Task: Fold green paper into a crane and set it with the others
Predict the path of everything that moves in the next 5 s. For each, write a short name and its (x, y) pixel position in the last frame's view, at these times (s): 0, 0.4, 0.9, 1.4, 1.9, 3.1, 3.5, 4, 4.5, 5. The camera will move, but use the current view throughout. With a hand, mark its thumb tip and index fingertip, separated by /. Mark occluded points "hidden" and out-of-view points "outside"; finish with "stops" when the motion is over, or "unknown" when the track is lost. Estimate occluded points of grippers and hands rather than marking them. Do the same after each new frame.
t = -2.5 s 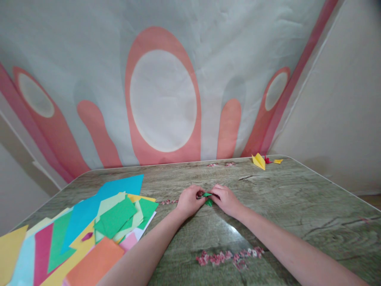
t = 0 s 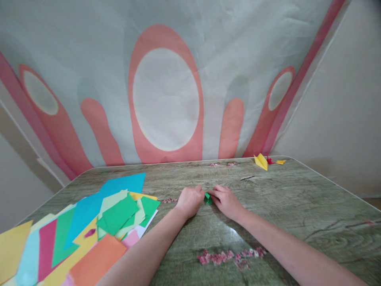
left hand: (204, 196)/(201, 198) (203, 198)/(202, 199) (204, 200)/(204, 203) (207, 201)/(205, 202) (207, 203)/(206, 204) (208, 209)/(212, 206) (203, 214)/(212, 204) (205, 213)/(212, 209) (203, 197)/(206, 193) (207, 199)/(204, 194)
right hand: (211, 196)/(206, 194) (211, 197)/(206, 194) (213, 197)/(206, 196) (213, 198)/(206, 197) (216, 199)/(206, 198) (217, 196)/(208, 194) (221, 194)/(210, 192) (213, 196)/(212, 193) (211, 200)/(213, 194) (210, 200)/(212, 196)

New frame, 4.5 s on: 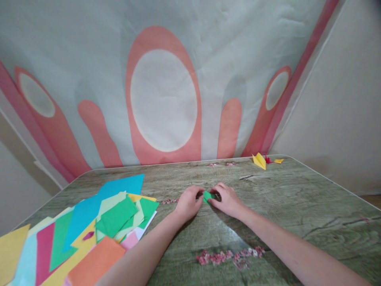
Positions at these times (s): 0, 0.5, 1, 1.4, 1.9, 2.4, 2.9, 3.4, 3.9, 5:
left hand: (202, 197)/(205, 193) (206, 199)/(203, 194) (206, 201)/(204, 193) (204, 195)/(204, 191) (206, 198)/(207, 192) stops
right hand: (210, 200)/(212, 194) (208, 200)/(211, 196) (209, 201)/(210, 196) (210, 197)/(211, 200) (214, 196)/(213, 199) stops

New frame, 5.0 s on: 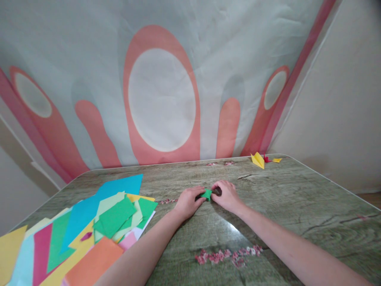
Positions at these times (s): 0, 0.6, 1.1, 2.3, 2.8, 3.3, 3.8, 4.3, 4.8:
left hand: (205, 199)/(209, 193) (204, 199)/(208, 191) (205, 197)/(207, 190) (205, 197)/(207, 189) (204, 197)/(207, 188) (204, 197)/(205, 185) (208, 193)/(206, 186) (205, 193)/(208, 189) (206, 194)/(210, 191)

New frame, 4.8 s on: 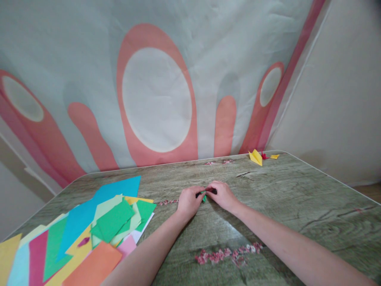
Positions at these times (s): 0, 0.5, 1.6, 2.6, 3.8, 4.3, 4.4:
left hand: (205, 194)/(208, 190) (206, 195)/(209, 191) (206, 198)/(209, 192) (214, 208)/(208, 197) (207, 218)/(206, 211) (199, 199)/(204, 196) (199, 199)/(204, 195)

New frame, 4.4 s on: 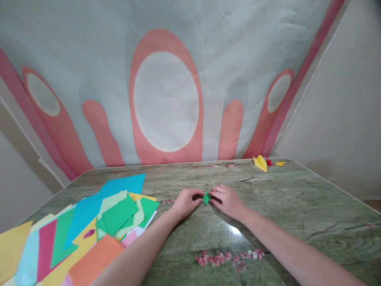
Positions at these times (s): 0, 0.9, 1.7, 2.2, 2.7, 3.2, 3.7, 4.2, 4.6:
left hand: (202, 200)/(207, 197) (200, 199)/(207, 196) (199, 199)/(207, 196) (204, 201)/(205, 191) (204, 199)/(204, 190) (203, 201)/(207, 194) stops
right hand: (211, 200)/(208, 197) (211, 199)/(208, 197) (210, 199)/(208, 196) (209, 194)/(208, 194) (208, 193)/(208, 194) (209, 194)/(207, 193) (209, 195)/(207, 194) (211, 196)/(206, 193) (211, 197)/(207, 195)

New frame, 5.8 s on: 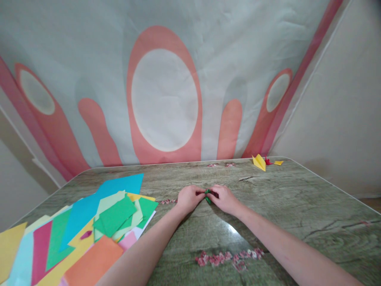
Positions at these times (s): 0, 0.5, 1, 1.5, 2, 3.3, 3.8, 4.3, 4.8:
left hand: (205, 194)/(207, 193) (205, 195)/(207, 194) (204, 195)/(208, 193) (204, 194)/(206, 194) (204, 194)/(203, 197) (205, 197)/(203, 199) (205, 199)/(204, 200) (208, 201)/(206, 202) (209, 202)/(207, 203)
right hand: (208, 194)/(207, 196) (211, 193)/(205, 193) (210, 191)/(209, 197) (210, 192)/(208, 197) (211, 194)/(204, 192) (210, 203)/(206, 197) (217, 197)/(207, 196) stops

